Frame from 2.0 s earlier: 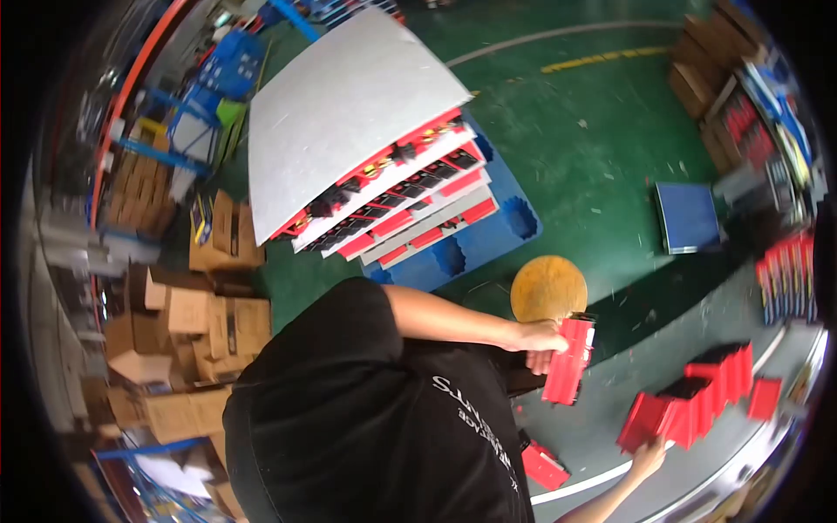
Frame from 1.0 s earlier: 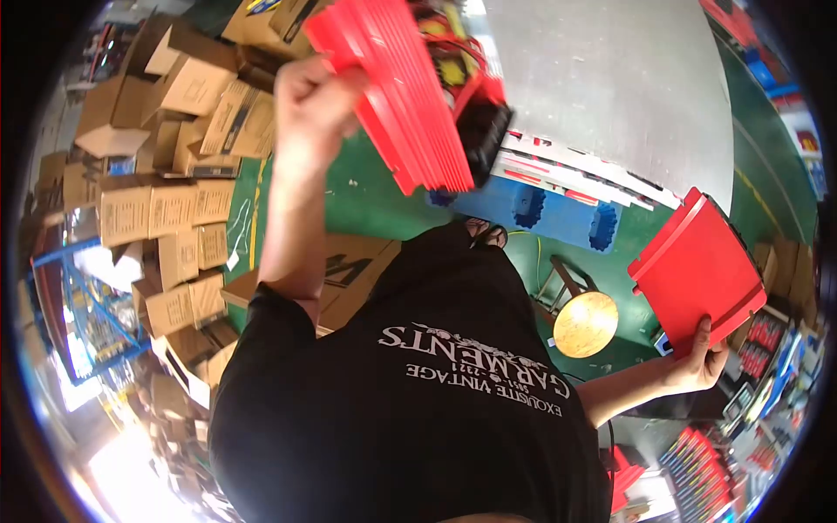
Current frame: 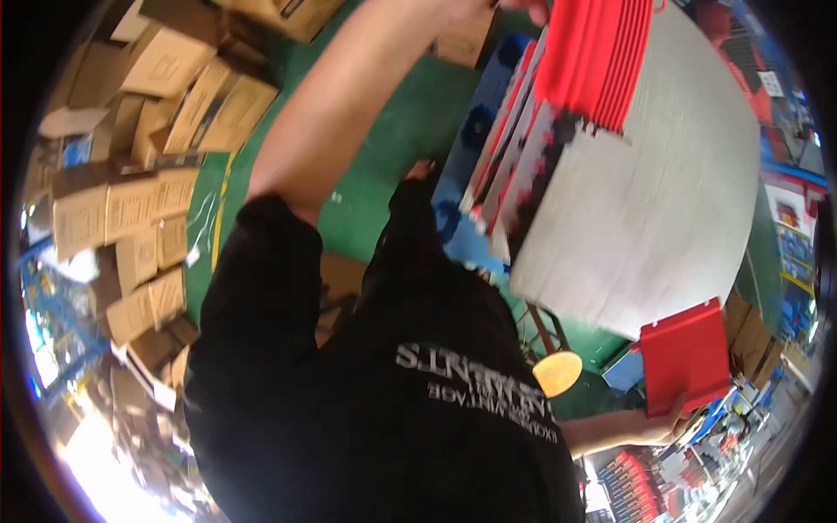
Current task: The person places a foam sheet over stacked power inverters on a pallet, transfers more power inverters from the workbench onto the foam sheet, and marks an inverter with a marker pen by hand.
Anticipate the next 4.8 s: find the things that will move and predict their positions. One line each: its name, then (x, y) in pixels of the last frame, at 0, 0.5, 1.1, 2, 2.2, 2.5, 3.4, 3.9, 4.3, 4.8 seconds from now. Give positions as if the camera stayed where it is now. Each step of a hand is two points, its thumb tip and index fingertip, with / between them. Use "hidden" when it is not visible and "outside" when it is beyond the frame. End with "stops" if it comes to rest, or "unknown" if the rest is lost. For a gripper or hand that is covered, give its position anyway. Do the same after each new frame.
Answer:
red power inverter: (595, 59) outside outside outside outside outside outside outside stops
red power inverter: (684, 357) (677, 277) (714, 168) (686, 20) (688, 21) (683, 18) (684, 19) (689, 15) (690, 18) (696, 20)
right hand: (684, 384)/(679, 390) (700, 309)/(693, 323) (757, 174)/(763, 191) outside outside outside outside stops

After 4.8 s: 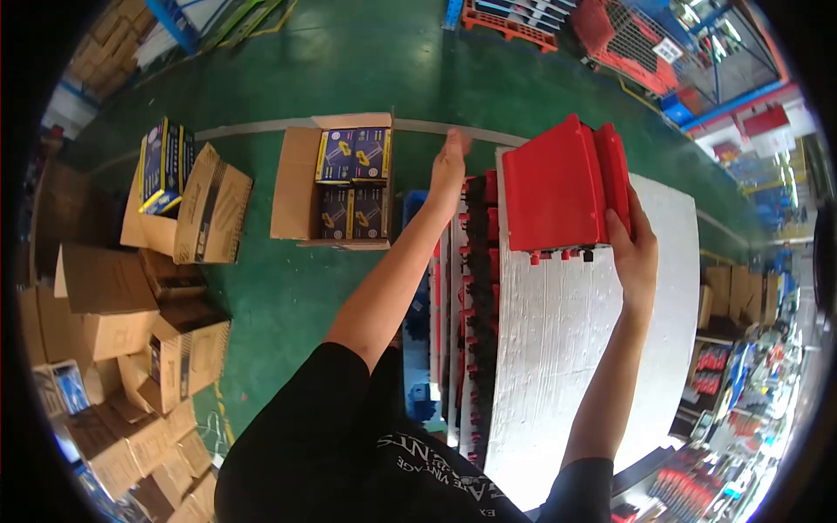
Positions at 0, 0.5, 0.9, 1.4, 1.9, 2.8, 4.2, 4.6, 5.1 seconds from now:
red power inverter: (612, 180) (614, 180) (615, 180) (618, 184) (612, 186) (574, 234) stops
left hand: (455, 131)/(469, 138) (478, 129)/(504, 146) (414, 148)/(440, 146) (478, 240)/(476, 239) (507, 229)/(497, 236) (395, 289)/(397, 289) (491, 480)/(489, 474) (576, 490)/(573, 488) (573, 463)/(569, 459)
right hand: (613, 213)/(625, 184) (615, 212)/(624, 186) (616, 212)/(624, 187) (617, 212)/(624, 189) (616, 215)/(629, 190) outside outside outside outside

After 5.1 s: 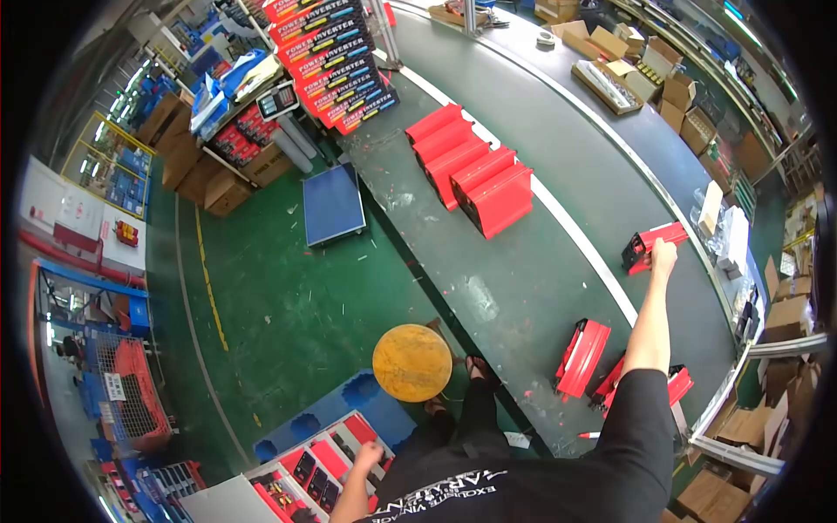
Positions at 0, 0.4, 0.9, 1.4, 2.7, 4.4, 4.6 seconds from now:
red power inverter: (654, 247) (587, 282) (539, 312) (497, 193) (354, 394) (133, 454) (133, 457)
red power inverter: (496, 197) (496, 197) (496, 197) (496, 197) (496, 243) (206, 278) (188, 281)
left hand: (382, 446)/(383, 448) (389, 409)/(392, 409) (387, 444)/(389, 443) (443, 342)/(444, 341) (375, 380)/(391, 380) (155, 461)/(160, 460) (157, 472)/(162, 473)
right hand: (658, 237)/(651, 247) (600, 279)/(598, 280) (524, 342)/(533, 326) (526, 200)/(525, 189) (496, 249)/(488, 233) (182, 281)/(185, 274) (173, 283)/(175, 277)

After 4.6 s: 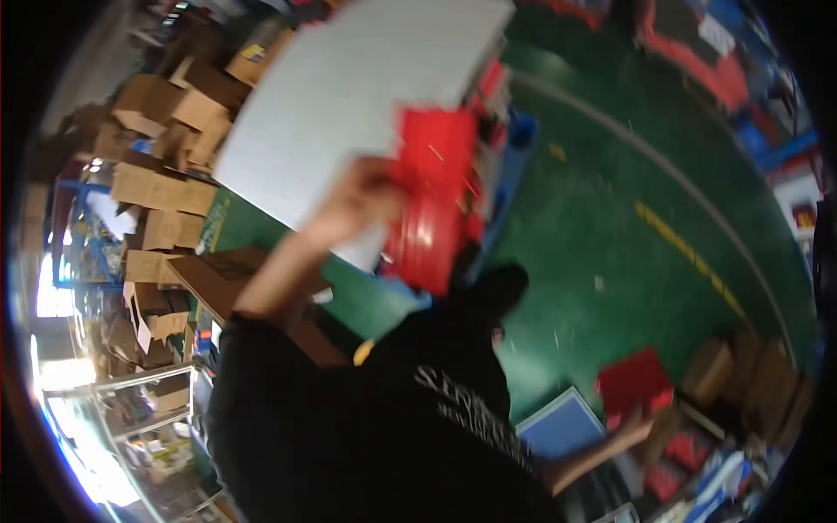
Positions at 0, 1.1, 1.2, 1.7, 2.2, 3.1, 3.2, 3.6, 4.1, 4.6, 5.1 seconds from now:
red power inverter: (438, 199) (385, 6) (369, 0) outside stops
red power inverter: (636, 387) (612, 51) (605, 46) (583, 22) outside outside outside outside outside stops
left hand: (400, 199)/(407, 191) outside outside outside outside outside outside outside outside/(315, 2) outside/(320, 3) (360, 1)/(336, 5)
right hand: (639, 400)/(644, 401) (625, 37)/(627, 40) (618, 30)/(621, 33) outside/(592, 1) outside (541, 2)/(539, 4) (547, 8)/(544, 10) (548, 14)/(545, 16) (533, 16)/(531, 19) (503, 13)/(502, 14) (546, 32)/(545, 31)

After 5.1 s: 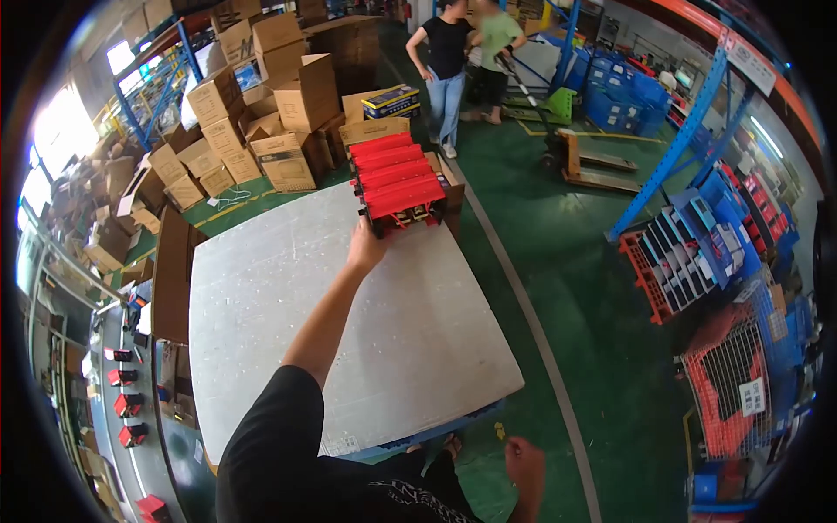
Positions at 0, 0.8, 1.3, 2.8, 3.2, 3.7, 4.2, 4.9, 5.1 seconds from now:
red power inverter: hidden outside outside (151, 516) outside outside outside (490, 415) (498, 386)
red power inverter: hidden (157, 515) (157, 515) (161, 519) (174, 515) outside (329, 492) (351, 413) (367, 405)
left hand: (394, 233)/(371, 213) (310, 457)/(301, 443) outside (147, 520)/(150, 522) (165, 519)/(168, 522) outside (294, 514)/(295, 512) (338, 426)/(343, 433) (338, 413)/(338, 398)
right hand: (508, 446)/(512, 440) (457, 496)/(458, 487) outside (151, 513)/(152, 510) outside outside outside (526, 416)/(520, 404) (529, 381)/(520, 371)

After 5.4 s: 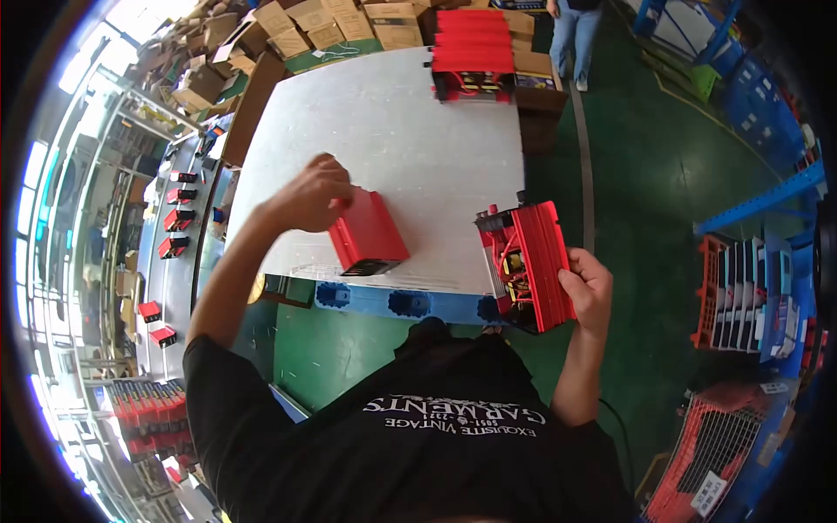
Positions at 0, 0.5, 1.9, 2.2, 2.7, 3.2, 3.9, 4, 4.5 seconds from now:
red power inverter: (526, 267) (569, 298) (457, 109) (472, 110) stops
red power inverter: (365, 231) (383, 201) (474, 79) stops
left hand: (337, 206)/(344, 207) (369, 168)/(374, 168) (412, 116)/(408, 94) (454, 139)/(434, 113) (452, 133)/(438, 113) (455, 132)/(445, 114) (460, 127)/(453, 120) stops
right hand: (565, 271)/(556, 255) (599, 304)/(592, 291) (487, 96)/(470, 89) (485, 86)/(482, 75) (517, 96)/(510, 91) (517, 99)/(512, 95) (505, 110)/(513, 98) stops

